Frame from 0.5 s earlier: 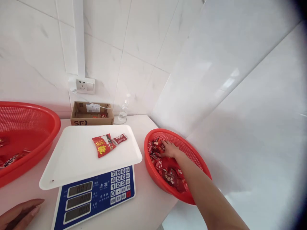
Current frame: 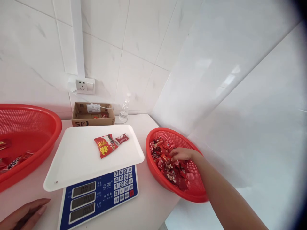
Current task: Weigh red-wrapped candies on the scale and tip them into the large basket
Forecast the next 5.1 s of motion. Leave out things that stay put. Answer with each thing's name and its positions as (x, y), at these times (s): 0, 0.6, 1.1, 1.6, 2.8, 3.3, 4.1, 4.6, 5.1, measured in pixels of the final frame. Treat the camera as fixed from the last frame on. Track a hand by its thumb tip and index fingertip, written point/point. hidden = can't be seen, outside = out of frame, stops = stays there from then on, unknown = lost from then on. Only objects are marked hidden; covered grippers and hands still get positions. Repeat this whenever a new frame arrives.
red candy packet with white spots: hidden hidden (162, 149) (119, 149) (120, 156) stops
long red candy with white print: hidden hidden (163, 135) (122, 133) (121, 123) (114, 127) (177, 144) (185, 159) (184, 163)
right hand: (173, 162)/(168, 159) (167, 159)/(163, 155) (160, 141)/(160, 135) (117, 138)/(119, 132) (120, 124)/(123, 122) (113, 128)/(116, 125) (172, 147)/(176, 142) (181, 159)/(184, 158) (180, 160)/(185, 156)

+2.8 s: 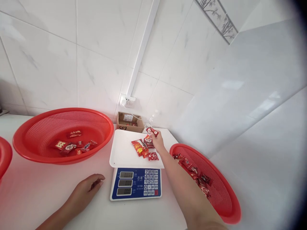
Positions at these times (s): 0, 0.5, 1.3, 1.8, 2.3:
long red candy with white print: (152, 132) (148, 134) (202, 157) (209, 174) (207, 178)
right hand: (151, 132)/(153, 131) (148, 135)/(149, 133) (198, 159)/(201, 156) (205, 172)/(208, 174) (203, 173)/(208, 173)

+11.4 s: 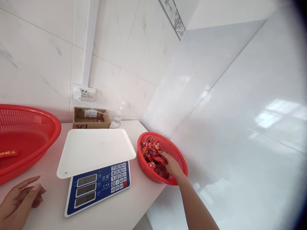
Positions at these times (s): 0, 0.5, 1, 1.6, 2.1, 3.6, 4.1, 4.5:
red packet with gold emblem: (160, 159) (163, 153) (148, 142) (89, 149) stops
slim red candy with white logo: hidden (174, 150) (158, 136) (119, 137) (114, 154) (110, 152) stops
right hand: (164, 162)/(160, 153) (168, 147)/(168, 148) (156, 134)/(154, 136) (117, 137)/(115, 133) (111, 157)/(109, 146) unknown

